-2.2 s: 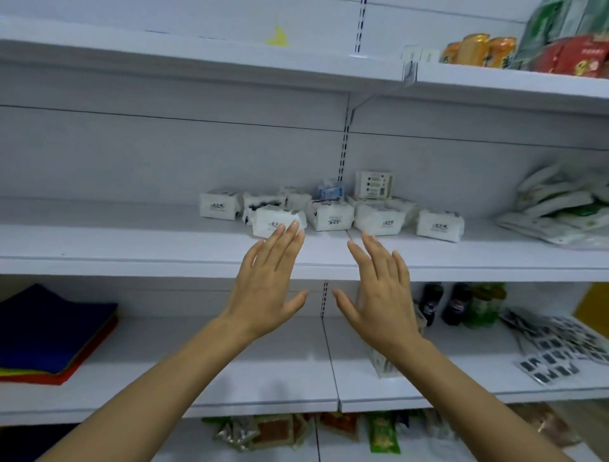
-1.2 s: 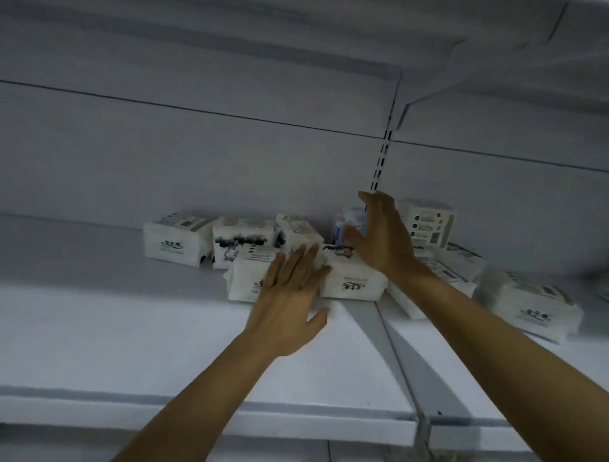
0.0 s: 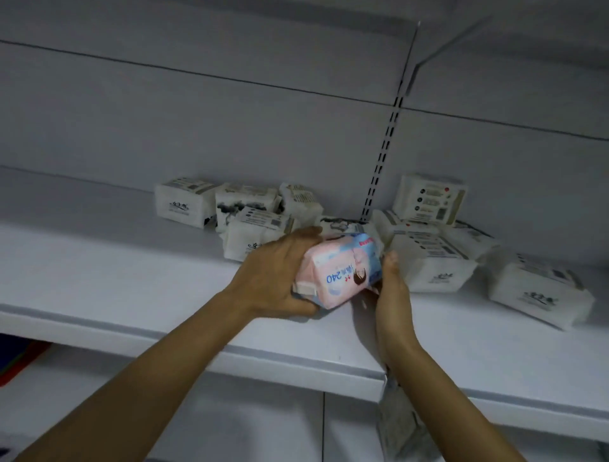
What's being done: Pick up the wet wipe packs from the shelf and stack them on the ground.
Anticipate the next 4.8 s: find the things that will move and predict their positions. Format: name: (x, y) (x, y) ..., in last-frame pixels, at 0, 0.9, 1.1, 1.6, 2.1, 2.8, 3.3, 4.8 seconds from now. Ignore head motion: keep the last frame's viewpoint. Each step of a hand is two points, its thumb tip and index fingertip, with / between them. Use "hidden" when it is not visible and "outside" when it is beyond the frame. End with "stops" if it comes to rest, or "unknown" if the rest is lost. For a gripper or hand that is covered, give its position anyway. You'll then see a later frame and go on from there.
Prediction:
pink and blue wipe pack: (339, 270) (151, 387) outside hidden hidden outside outside hidden
left hand: (325, 301)/(321, 238) outside outside unknown
right hand: (389, 253)/(360, 249) outside/(220, 310) outside unknown

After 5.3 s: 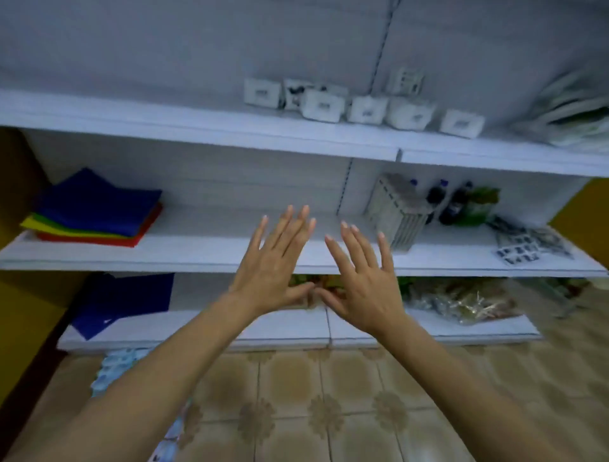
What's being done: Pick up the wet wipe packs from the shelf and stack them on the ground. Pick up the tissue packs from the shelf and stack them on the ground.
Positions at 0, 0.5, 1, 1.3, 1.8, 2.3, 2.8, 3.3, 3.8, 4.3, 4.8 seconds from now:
white tissue pack: (410, 114) (410, 114) (410, 114) (410, 114) (410, 114) (412, 116) (411, 127) (434, 129) (429, 132) (414, 140) (290, 194)
white tissue pack: (462, 123) (462, 123) (462, 123) (462, 123) (462, 123) (446, 127) (447, 125) (446, 125) (446, 125) (442, 128) (334, 166)
left hand: (317, 283)/(309, 217) (409, 151)/(406, 85) (426, 139)/(426, 102) (445, 135)/(451, 98) (423, 129)/(414, 102) (429, 121)/(409, 101) (429, 126)/(407, 113) (453, 92)/(427, 92) (441, 130)/(426, 100) (424, 137)/(416, 104) (306, 185)/(269, 145)
right hand: (314, 282)/(332, 236) (418, 149)/(446, 104) (449, 146)/(468, 126) (463, 138)/(477, 123) (457, 111)/(463, 92) (437, 124)/(443, 111) (438, 122)/(444, 111) (438, 120)/(446, 110) (438, 123)/(449, 110) (437, 115)/(442, 112) (330, 136)/(325, 156)

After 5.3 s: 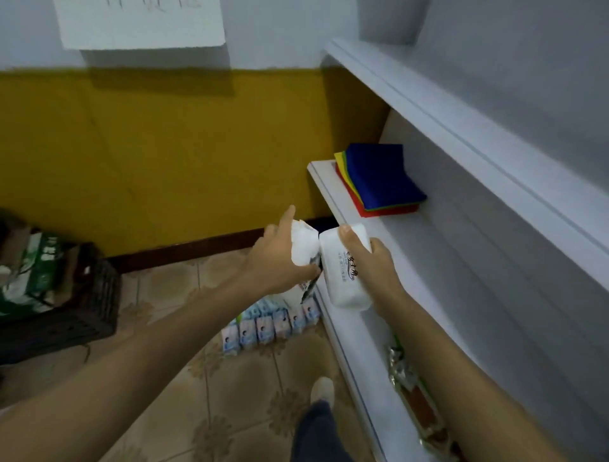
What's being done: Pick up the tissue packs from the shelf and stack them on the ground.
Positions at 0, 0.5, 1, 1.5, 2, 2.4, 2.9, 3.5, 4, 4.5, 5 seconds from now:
white tissue pack: (304, 252) (294, 275) (294, 352) (308, 340) (307, 334) stops
white tissue pack: (344, 267) (324, 285) (319, 350) (318, 327) stops
left hand: (320, 269)/(290, 205) (308, 280)/(287, 266) (303, 352)/(283, 346) (308, 340)/(300, 338) (299, 334)/(298, 331) (293, 319)/(296, 292) (307, 216)/(304, 180) (551, 109)/(558, 47) outside outside outside
right hand: (341, 224)/(343, 244) (313, 262)/(323, 269) (309, 338)/(322, 340) (311, 339)/(320, 328) (307, 332)/(312, 346) (301, 319)/(304, 300) (314, 220)/(322, 194) (556, 114)/outside outside outside outside

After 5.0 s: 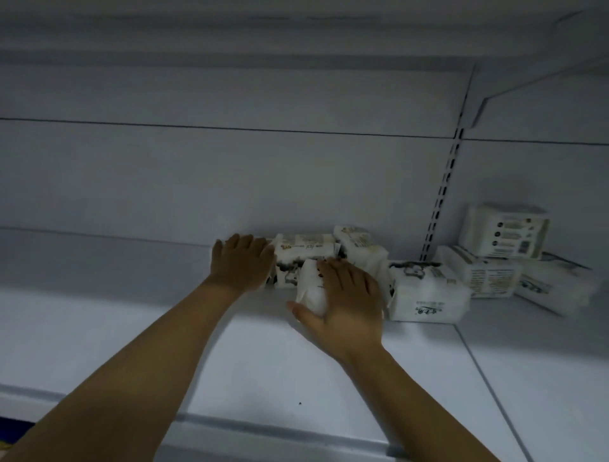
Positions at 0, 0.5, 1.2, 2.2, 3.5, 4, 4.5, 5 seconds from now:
white tissue pack: (238, 262) (248, 263) (229, 303) outside outside outside stops
white tissue pack: (328, 289) (327, 290) (314, 293) outside outside outside stops
left hand: (267, 251)/(264, 241) (262, 291)/(251, 235) (255, 318)/(234, 268) outside outside outside outside outside
right hand: (293, 298)/(323, 267) (292, 298)/(321, 268) (290, 310)/(315, 273) outside outside outside outside outside

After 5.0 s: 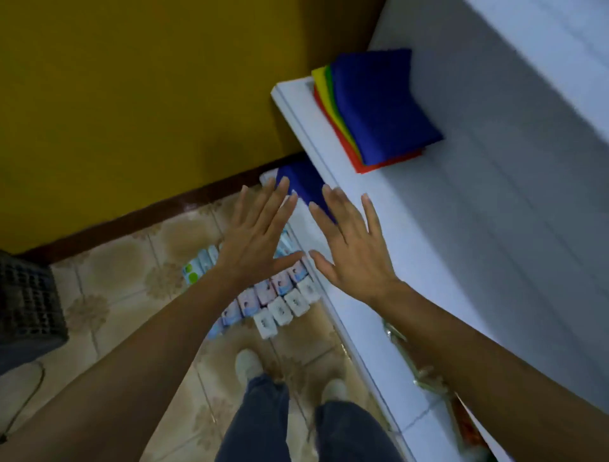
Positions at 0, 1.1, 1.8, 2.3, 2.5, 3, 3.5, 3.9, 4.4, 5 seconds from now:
white tissue pack: hidden outside hidden outside outside hidden outside (231, 275) (221, 365) (230, 343)
white tissue pack: outside outside outside outside outside hidden outside (316, 279) (270, 356) (247, 336)
left hand: (308, 244)/(290, 187) outside outside outside outside unknown
right hand: (309, 243)/(316, 197) outside unknown

